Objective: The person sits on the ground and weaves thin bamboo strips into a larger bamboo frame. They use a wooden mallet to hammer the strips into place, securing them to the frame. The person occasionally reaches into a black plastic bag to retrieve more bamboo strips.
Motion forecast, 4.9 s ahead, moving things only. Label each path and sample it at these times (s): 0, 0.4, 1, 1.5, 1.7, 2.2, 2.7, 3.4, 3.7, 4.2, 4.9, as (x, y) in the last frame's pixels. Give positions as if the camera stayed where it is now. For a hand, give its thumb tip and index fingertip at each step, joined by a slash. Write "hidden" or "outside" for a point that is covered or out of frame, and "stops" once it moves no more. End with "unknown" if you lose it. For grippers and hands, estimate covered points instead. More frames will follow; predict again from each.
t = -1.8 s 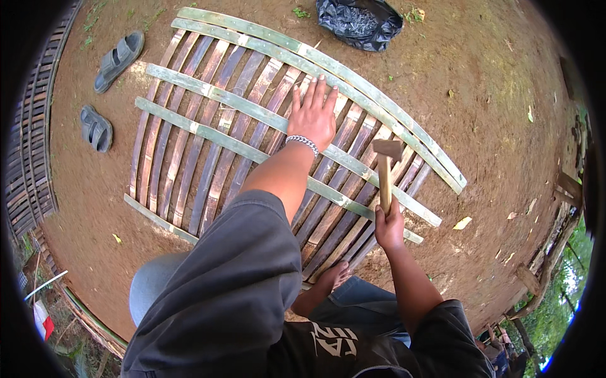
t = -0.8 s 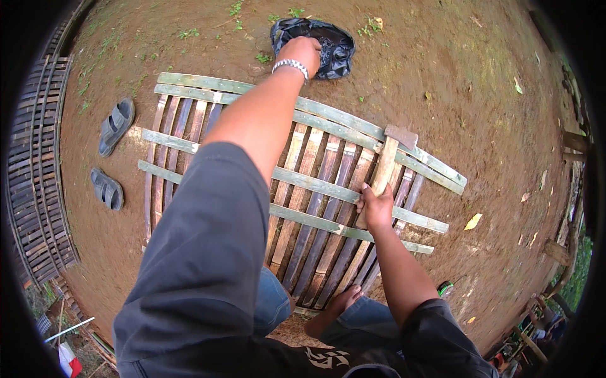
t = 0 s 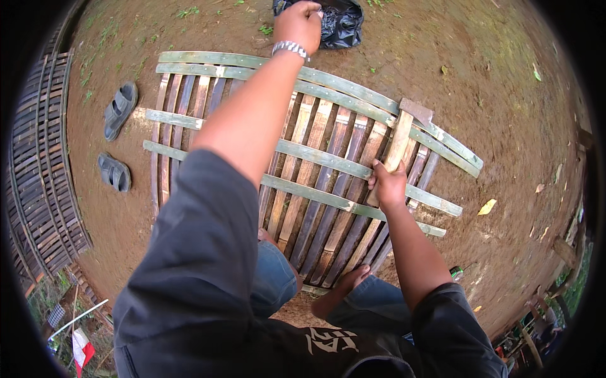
wooden-handled hatchet: (402, 132) (406, 134) (405, 134) (370, 145) (356, 156) (348, 163) (356, 163) (347, 164) (346, 164) (358, 159) (369, 170)
left hand: (321, 13)/(315, 8) (310, 154)/(308, 151) (316, 156)/(315, 154) (319, 156)/(318, 153) (320, 156)/(319, 155) (318, 156)/(317, 154) (318, 157)/(318, 154) (318, 157)/(318, 156) (319, 157)/(318, 156) (319, 158)/(318, 154) (304, 111)/(294, 89)
right hand: (374, 161)/(381, 160) (378, 161)/(386, 160) (379, 161)/(387, 160) (374, 191)/(379, 179) (375, 200)/(380, 182) (374, 199)/(373, 179) (375, 199)/(373, 179) (375, 199)/(375, 180) (376, 202)/(372, 183) (377, 198)/(378, 177) (370, 204)/(374, 180)

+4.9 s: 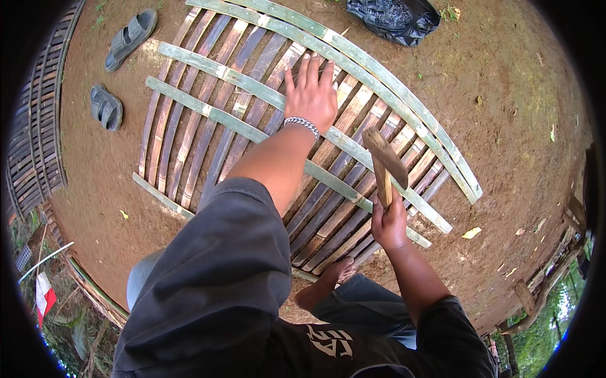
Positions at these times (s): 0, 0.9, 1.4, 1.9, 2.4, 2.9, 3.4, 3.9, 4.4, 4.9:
wooden-handled hatchet: (383, 168) (377, 158) (394, 175) (410, 118) (412, 123) (409, 121) (410, 117) (411, 117) (400, 112) (355, 142)
left hand: (332, 89)/(328, 63) (331, 90)/(328, 65) (333, 89)/(331, 63) (345, 66)/(340, 43) (372, 18)/(374, 16) (384, 9)/(375, 7) (314, 124)/(312, 120) (320, 128)/(317, 124) stops
right hand: (375, 201)/(385, 179) (372, 201)/(380, 185) (377, 199)/(390, 181) (378, 153)/(387, 153) (376, 151)/(384, 153) (376, 149)/(384, 152) (376, 148)/(386, 148) (377, 149)/(387, 148) (378, 153)/(386, 147) (370, 184)/(375, 164)

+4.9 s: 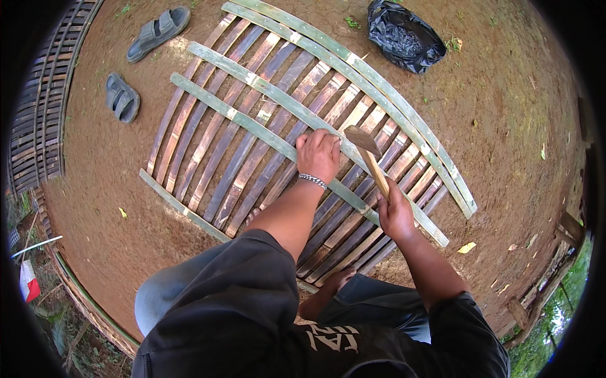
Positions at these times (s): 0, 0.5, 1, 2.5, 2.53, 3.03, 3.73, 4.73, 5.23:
wooden-handled hatchet: (367, 156) (372, 153) (371, 151) (378, 153) (378, 152) (376, 172) (353, 142) (357, 136) (359, 157)
left hand: (337, 143)/(335, 140) (339, 142)/(338, 140) (338, 143)/(337, 140) (299, 66)/(274, 47) stops
right hand: (379, 195)/(384, 177) (386, 193)/(389, 174) (385, 193)/(388, 178) (390, 189)/(393, 170) (388, 191)/(392, 172) (383, 196)/(383, 178) (397, 174)/(389, 152) (399, 174)/(392, 153) (391, 196)/(388, 172)

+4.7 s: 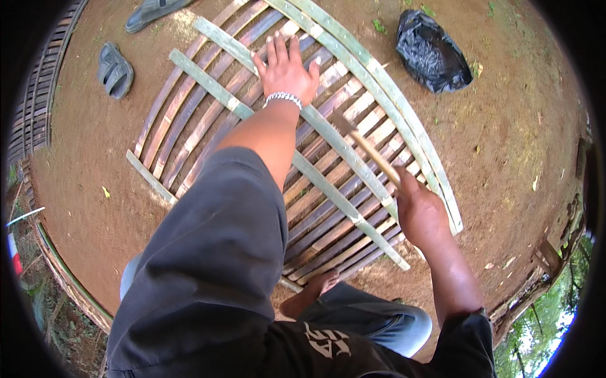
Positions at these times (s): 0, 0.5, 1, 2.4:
wooden-handled hatchet: (364, 145) (360, 164) (391, 147) (406, 230)
left hand: (310, 59)/(288, 35) (310, 58)/(290, 33) (307, 57)/(286, 32) (271, 73)/(247, 53)
right hand: (400, 191)/(397, 169) (386, 208)/(388, 184) (390, 201)/(398, 179) (405, 271)/(412, 257)

